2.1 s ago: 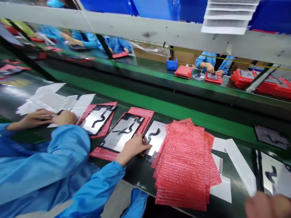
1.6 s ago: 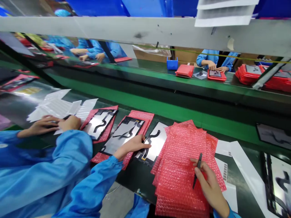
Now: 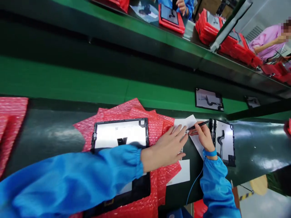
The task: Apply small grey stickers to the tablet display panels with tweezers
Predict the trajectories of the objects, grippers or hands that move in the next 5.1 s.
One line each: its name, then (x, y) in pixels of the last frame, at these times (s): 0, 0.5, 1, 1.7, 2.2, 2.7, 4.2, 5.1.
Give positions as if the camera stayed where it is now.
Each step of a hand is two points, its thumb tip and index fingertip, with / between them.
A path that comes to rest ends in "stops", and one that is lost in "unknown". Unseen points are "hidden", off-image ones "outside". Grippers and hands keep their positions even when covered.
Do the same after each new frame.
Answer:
black tweezers: (198, 125) (198, 126) (200, 126) (164, 133) (163, 133) (163, 134) (195, 173) (185, 177)
left hand: (184, 154)/(186, 136) (182, 152)/(186, 135) (184, 161)/(186, 139) (149, 170)/(149, 152) (149, 169)/(149, 150) (150, 170)/(150, 146) (165, 203)/(173, 184) (162, 203)/(169, 183)
right hand: (195, 125)/(195, 126) (194, 126)/(195, 126) (200, 124)/(200, 126) (159, 132)/(163, 134) (158, 132)/(161, 135) (158, 132)/(161, 135) (189, 170)/(188, 172) (182, 175)/(181, 178)

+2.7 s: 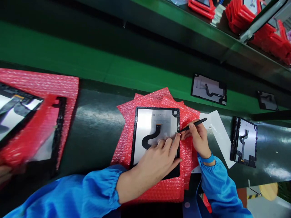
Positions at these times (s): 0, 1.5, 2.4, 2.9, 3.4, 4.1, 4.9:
black tweezers: (193, 125) (218, 167) (207, 169) (208, 166) (208, 166) (161, 122) (155, 117)
left hand: (176, 156)/(177, 135) (188, 188)/(194, 173) (183, 187)/(189, 171) (176, 201)/(185, 181) (162, 182)/(170, 166) (167, 169)/(166, 142) (159, 153)/(162, 145)
right hand: (190, 123)/(189, 126) (212, 163)/(209, 164) (204, 166)/(201, 169) (205, 163)/(204, 168) (205, 163)/(205, 167) (152, 118)/(158, 123) (146, 115)/(150, 120)

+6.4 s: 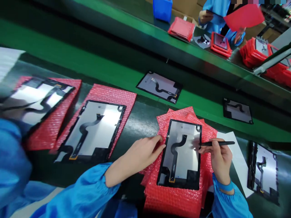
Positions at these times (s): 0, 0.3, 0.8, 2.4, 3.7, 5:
black tweezers: (217, 144) (216, 151) (234, 155) (229, 151) (236, 159) (236, 145)
tablet display panel with black flex cable: (181, 154) (184, 158) (196, 125) (202, 97) stops
tablet display panel with black flex cable: (160, 87) (160, 87) (160, 87) hidden (187, 156) (187, 156)
red bubble wrap bag: (179, 163) (183, 168) (193, 137) (211, 104) stops
left hand: (164, 146)/(162, 149) (169, 146)/(164, 153) (186, 113)/(179, 95) unknown
right hand: (213, 141)/(209, 141) (212, 149)/(209, 148) (236, 154)/(229, 150) (231, 149)/(223, 145) (236, 155)/(229, 154) (235, 144)/(231, 145)

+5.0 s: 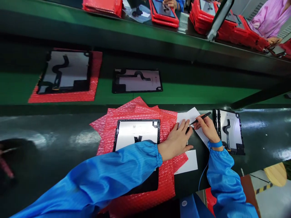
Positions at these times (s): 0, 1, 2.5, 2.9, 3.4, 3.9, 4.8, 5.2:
black tweezers: (200, 119) (174, 135) (197, 137) (196, 167) (198, 163) (202, 159) (196, 153) (196, 153)
left hand: (192, 147)/(191, 128) (160, 163)/(158, 151) (159, 162)/(158, 143) (174, 200)/(179, 176) (168, 198)/(174, 165) (172, 200)/(181, 173) (170, 201)/(180, 170) (171, 201)/(180, 170)
right hand: (197, 118)/(197, 120) (169, 133)/(171, 136) (194, 135)/(192, 136) (193, 165)/(192, 165) (194, 161)/(192, 160) (199, 158)/(196, 157) (192, 153)/(191, 153) (192, 153)/(191, 153)

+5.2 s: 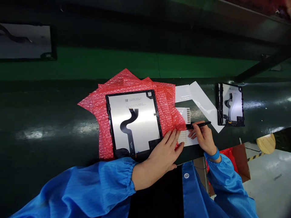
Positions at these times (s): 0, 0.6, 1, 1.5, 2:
black tweezers: (199, 125) (199, 124) (202, 125) (127, 103) (125, 102)
left hand: (176, 165)/(183, 142) (176, 165)/(183, 142) (175, 180)/(172, 158) (149, 153)/(147, 126) (146, 150)/(149, 127)
right hand: (194, 125)/(193, 126) (196, 123)/(195, 125) (200, 120)/(197, 125) (115, 100)/(125, 108) (111, 99)/(126, 107)

